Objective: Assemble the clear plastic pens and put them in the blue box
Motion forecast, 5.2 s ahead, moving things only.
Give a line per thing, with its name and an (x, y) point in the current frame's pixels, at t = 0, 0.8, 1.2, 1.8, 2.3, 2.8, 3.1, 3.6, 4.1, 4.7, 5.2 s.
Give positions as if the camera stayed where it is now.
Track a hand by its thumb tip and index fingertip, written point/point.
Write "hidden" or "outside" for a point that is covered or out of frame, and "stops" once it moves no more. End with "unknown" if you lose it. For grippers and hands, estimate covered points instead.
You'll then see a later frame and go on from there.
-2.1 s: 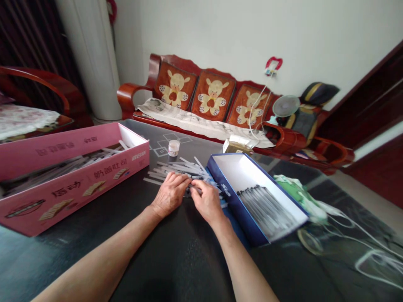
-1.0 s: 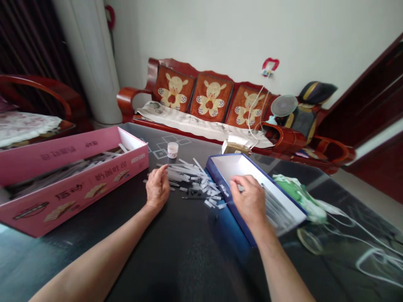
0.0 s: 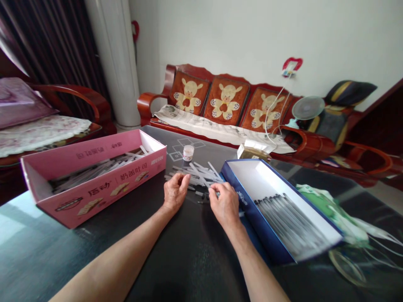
thin pen refill: hidden hidden (209, 198) (211, 188) (211, 189) hidden hidden hidden hidden hidden hidden
small black pen tip: hidden hidden hidden hidden hidden hidden hidden (204, 196) (207, 186) (207, 188) (206, 190)
left hand: (189, 176)/(188, 178) (196, 182)/(198, 176) (196, 183)/(199, 178) (201, 189)/(206, 184) (205, 192)/(206, 191) (205, 191)/(208, 185) (199, 185)/(203, 178) (199, 186)/(202, 180) (202, 189)/(205, 185) (203, 192)/(209, 188) (203, 191)/(208, 188)
right hand: (211, 189)/(210, 189) (222, 192)/(217, 192) (213, 198)/(210, 200) (218, 190)/(214, 189) (213, 190)/(217, 185) (213, 193)/(212, 176) (214, 193)/(210, 190) (208, 198)/(205, 198) (211, 188)/(209, 185) (209, 190)/(207, 187) (210, 190)/(207, 190)

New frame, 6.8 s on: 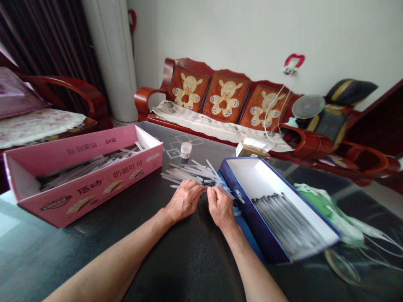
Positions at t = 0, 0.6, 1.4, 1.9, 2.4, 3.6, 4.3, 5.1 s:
clear plastic pen: (192, 187) (192, 187) (181, 172) (188, 172) (198, 182) (200, 190) (202, 187) (269, 177)
clear pen cap: hidden hidden (196, 192) (195, 196) (220, 181) (206, 188) hidden hidden
left hand: (203, 193)/(207, 191) (202, 192)/(207, 190) (185, 172)/(185, 166) (189, 175)/(192, 172) (200, 187)/(204, 179) (201, 193)/(201, 192) (201, 194)/(203, 187) (192, 182)/(190, 166)
right hand: (210, 189)/(208, 197) (208, 188)/(206, 199) (209, 192)/(203, 186) (197, 198)/(196, 196) (219, 185)/(219, 180) (211, 186)/(209, 182) (209, 189)/(209, 189) (279, 191)/(273, 191)

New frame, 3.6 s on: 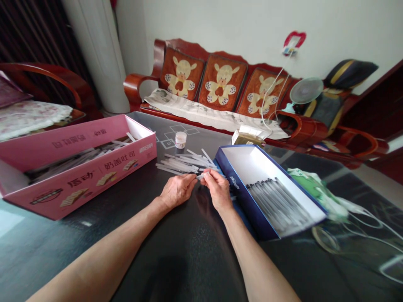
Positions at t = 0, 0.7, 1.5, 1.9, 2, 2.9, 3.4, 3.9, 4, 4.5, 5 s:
clear plastic pen: (196, 178) (198, 175) (263, 163) (297, 193) hidden hidden hidden hidden hidden hidden hidden
clear plastic pen: hidden hidden hidden hidden hidden (193, 169) (196, 167) (171, 169) (171, 168) (172, 162) (184, 166)
thin pen refill: hidden hidden hidden hidden hidden hidden hidden hidden hidden (195, 179) (216, 172)
left hand: (196, 180)/(196, 180) (197, 181)/(198, 175) (187, 171)/(185, 154) (175, 165)/(175, 154) (175, 165)/(175, 155) (166, 162)/(169, 155) (180, 162)/(182, 164) (177, 156)/(177, 154) (177, 156)/(177, 154) (176, 156)/(178, 152) (190, 166)/(192, 163)
right hand: (206, 173)/(204, 170) (204, 176)/(204, 176) (273, 176)/(267, 175) (310, 196)/(305, 199) (299, 187)/(294, 189) (198, 172)/(198, 171) (202, 175)/(200, 176) (200, 183)/(196, 180) (200, 184)/(197, 183) (201, 180)/(199, 181) (215, 171)/(215, 163)

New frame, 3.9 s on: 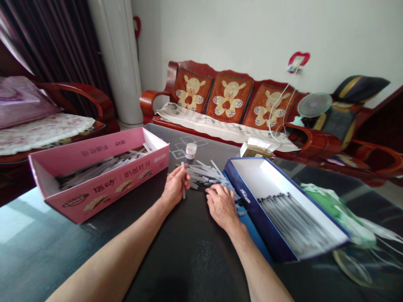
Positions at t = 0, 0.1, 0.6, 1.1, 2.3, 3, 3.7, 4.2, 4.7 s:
clear plastic pen: (183, 180) (183, 178) (184, 173) (196, 177) (195, 191) (193, 186) stops
thin pen refill: hidden hidden (205, 190) (226, 184) (214, 183) hidden hidden hidden hidden
small black pen tip: hidden hidden hidden hidden hidden (209, 200) (210, 183) (209, 186) (211, 187)
left hand: (189, 167)/(188, 165) (189, 167)/(189, 165) (189, 167)/(190, 163) (202, 178)/(203, 174) (209, 191)/(212, 189) (205, 188)/(209, 181) (206, 190)/(210, 185) (206, 190)/(210, 190) (208, 191)/(210, 189)
right hand: (209, 195)/(206, 191) (210, 195)/(207, 194) (211, 192)/(209, 192) (226, 183)/(225, 175) (226, 180)/(224, 179) (212, 202)/(210, 202) (214, 186)/(210, 182) (213, 188)/(208, 183) (214, 187)/(211, 193)

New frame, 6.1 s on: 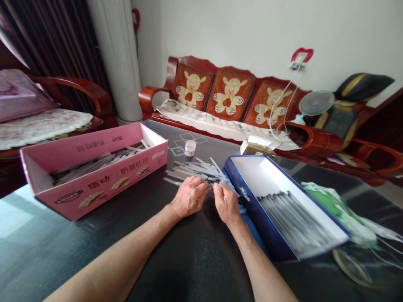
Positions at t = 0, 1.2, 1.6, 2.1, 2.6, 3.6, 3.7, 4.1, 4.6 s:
clear plastic pen: (201, 185) (197, 179) (193, 170) (199, 178) (201, 181) (204, 183) (204, 184) (206, 187) (207, 187)
clear pen cap: hidden hidden hidden (229, 206) (224, 205) (211, 183) (211, 183) (212, 186) (211, 187)
left hand: (208, 190)/(211, 188) (202, 177)/(202, 180) (197, 173)/(199, 168) (202, 183)/(206, 176) (202, 185)/(206, 180) (205, 188)/(208, 186) (205, 187)/(207, 188) stops
right hand: (216, 185)/(212, 193) (220, 179)/(214, 189) (212, 189)/(208, 194) (237, 205)/(231, 207) (227, 206)/(226, 208) (214, 184)/(215, 181) (213, 184)/(214, 182) (214, 186)/(211, 182) (213, 185)/(211, 183)

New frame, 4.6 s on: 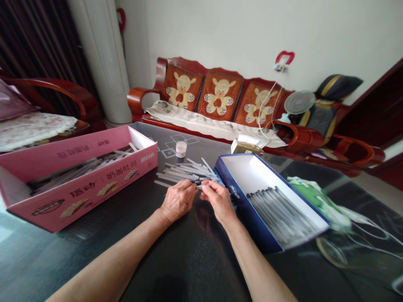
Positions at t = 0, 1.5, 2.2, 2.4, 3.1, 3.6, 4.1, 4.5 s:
clear plastic pen barrel: hidden (176, 188) (183, 180) (178, 169) (177, 187) (174, 191) (177, 191) (178, 181)
thin pen refill: hidden hidden hidden hidden hidden (196, 189) (214, 178) (201, 180)
left hand: (196, 190)/(196, 190) (161, 169)/(164, 162) (184, 172)/(185, 172) (181, 171)/(182, 167) (177, 178)/(179, 172) (179, 176)/(181, 171) (184, 178)/(186, 172) (188, 179)/(189, 175)
right hand: (203, 185)/(201, 183) (187, 192)/(185, 191) (192, 194)/(191, 196) (220, 187)/(215, 185) (202, 196)/(198, 192) (202, 193)/(200, 195) (213, 180)/(211, 173) (217, 178)/(211, 178)

